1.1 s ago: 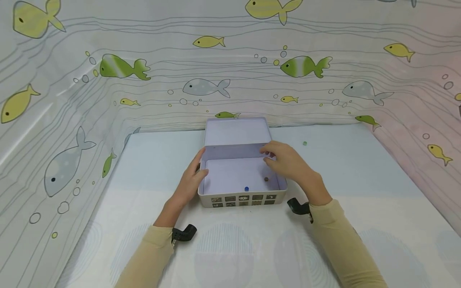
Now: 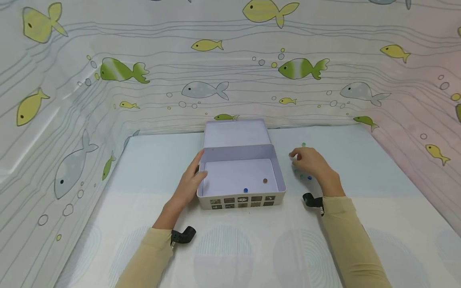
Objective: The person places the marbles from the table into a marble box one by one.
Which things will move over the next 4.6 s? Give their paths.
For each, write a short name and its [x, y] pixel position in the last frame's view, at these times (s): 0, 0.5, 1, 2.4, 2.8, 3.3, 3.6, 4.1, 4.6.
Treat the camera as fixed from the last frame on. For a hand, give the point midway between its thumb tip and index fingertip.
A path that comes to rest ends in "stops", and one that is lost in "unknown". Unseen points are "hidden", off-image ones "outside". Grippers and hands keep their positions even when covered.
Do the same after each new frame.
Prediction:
pale green glass marble: hidden [293, 162] [291, 157] [251, 167] [247, 176] [251, 179] [253, 181] [256, 185] [256, 185]
right hand: [290, 159] [290, 163] [287, 156] [247, 170] [243, 179] [245, 181] [244, 177] [251, 165] [262, 154]

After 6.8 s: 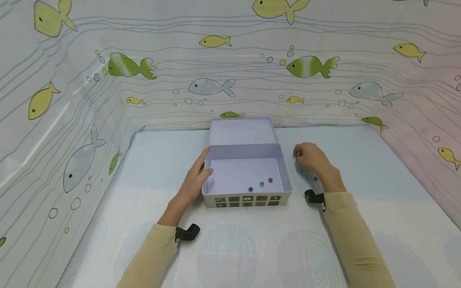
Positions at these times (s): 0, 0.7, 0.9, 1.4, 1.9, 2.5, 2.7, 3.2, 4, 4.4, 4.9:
olive-brown glass marble: [295, 154] [286, 147] [281, 146] [261, 158] [253, 171] [256, 173] [257, 174] stops
right hand: [293, 156] [283, 146] [277, 146] [257, 161] [250, 176] [251, 177] [250, 176] [259, 160] [282, 142] [299, 140] [304, 142]

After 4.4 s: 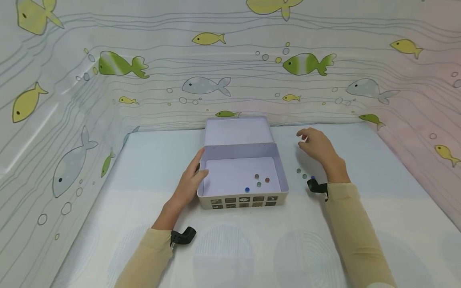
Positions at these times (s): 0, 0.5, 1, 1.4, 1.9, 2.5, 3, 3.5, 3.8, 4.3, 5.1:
light green glass marble: [307, 143] [307, 143] [306, 143] [306, 147] [302, 149] [297, 148] [284, 146] [267, 152] [257, 160] [245, 171] [247, 179]
right hand: [296, 139] [300, 141] [303, 145] [304, 149] [300, 149] [295, 149] [282, 147] [265, 155] [254, 163] [242, 175] [244, 180]

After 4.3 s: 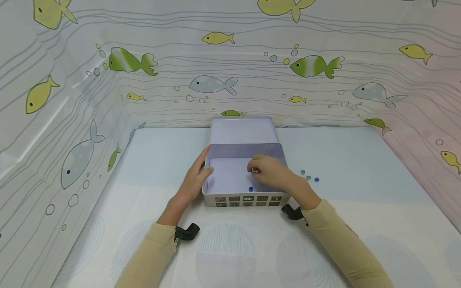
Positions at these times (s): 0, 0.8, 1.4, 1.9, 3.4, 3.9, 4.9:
light green glass marble: [251, 170] [252, 179] [250, 186] stops
gray-teal glass marble: [303, 172] [303, 172] hidden hidden [300, 170] [297, 168] [284, 154]
right hand: [247, 175] [249, 179] [258, 163] [280, 152] [298, 171] [297, 168] [280, 155]

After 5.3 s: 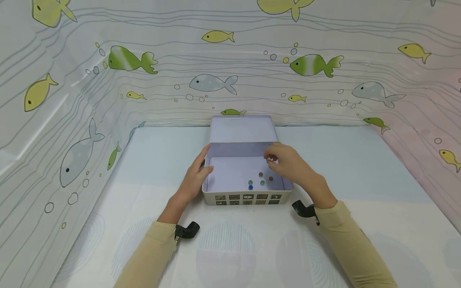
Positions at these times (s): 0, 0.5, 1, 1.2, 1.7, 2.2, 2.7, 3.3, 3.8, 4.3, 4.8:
gray-teal glass marble: [267, 159] [256, 167] [253, 176] [254, 177] [257, 181] stops
green glass marble: [308, 176] [308, 176] [308, 176] [308, 176] [308, 176] [308, 176] [308, 176] [306, 173] [304, 171] [301, 162] [287, 150]
right hand: [263, 162] [251, 170] [249, 177] [249, 177] [255, 170] [271, 156] [291, 159] [303, 173] [306, 173] [298, 162] [284, 151]

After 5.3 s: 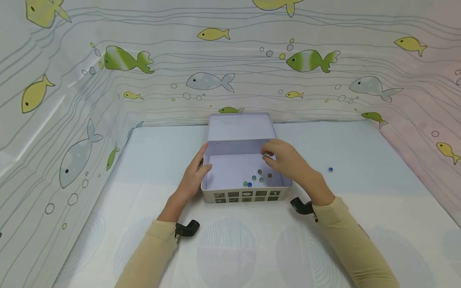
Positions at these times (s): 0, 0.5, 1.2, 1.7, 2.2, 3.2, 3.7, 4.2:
green glass marble: [264, 154] [252, 164] [252, 170] hidden hidden hidden hidden hidden
blue glass marble: [330, 169] [330, 169] [330, 169] [330, 169] hidden hidden [326, 165] [306, 152]
right hand: [260, 158] [248, 167] [247, 174] [258, 164] [285, 146] [327, 167] [326, 166] [305, 154]

